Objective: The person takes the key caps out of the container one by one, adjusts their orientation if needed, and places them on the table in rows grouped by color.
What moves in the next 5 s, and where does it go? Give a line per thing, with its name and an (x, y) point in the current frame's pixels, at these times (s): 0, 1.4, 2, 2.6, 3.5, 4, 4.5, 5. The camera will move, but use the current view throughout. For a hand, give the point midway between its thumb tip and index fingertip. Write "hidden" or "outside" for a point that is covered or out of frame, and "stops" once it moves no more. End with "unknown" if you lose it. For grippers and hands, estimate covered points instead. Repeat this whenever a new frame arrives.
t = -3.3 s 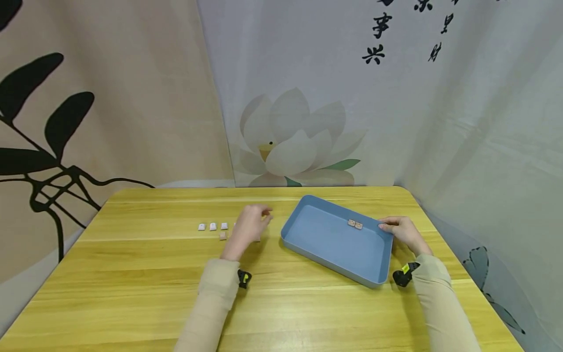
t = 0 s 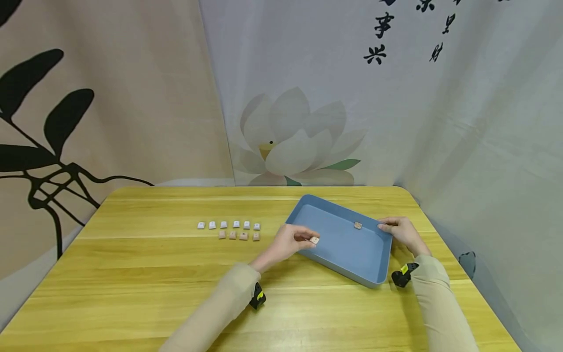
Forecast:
pink keycap: (314, 240) (215, 228) (208, 233) stops
left hand: (312, 241) (212, 228) (204, 234) (207, 236) (213, 220) (317, 220) (353, 232) (350, 235)

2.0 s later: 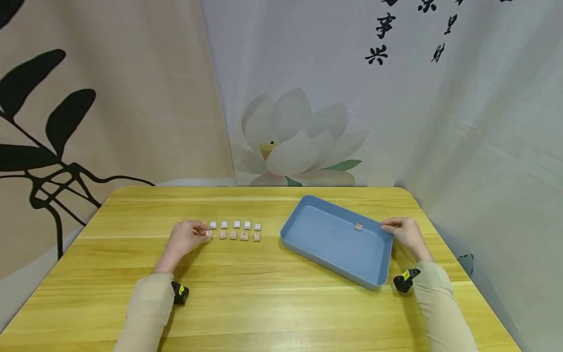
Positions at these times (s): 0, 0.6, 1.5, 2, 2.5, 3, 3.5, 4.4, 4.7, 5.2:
pink keycap: (359, 227) (359, 227) (359, 227) (359, 227) (356, 230) (353, 232) (349, 235) (317, 233) (297, 234) (242, 230)
left hand: (205, 234) (207, 237) (214, 220) (318, 221) (354, 233) (350, 236) (348, 237) (316, 234) (294, 234) (240, 231)

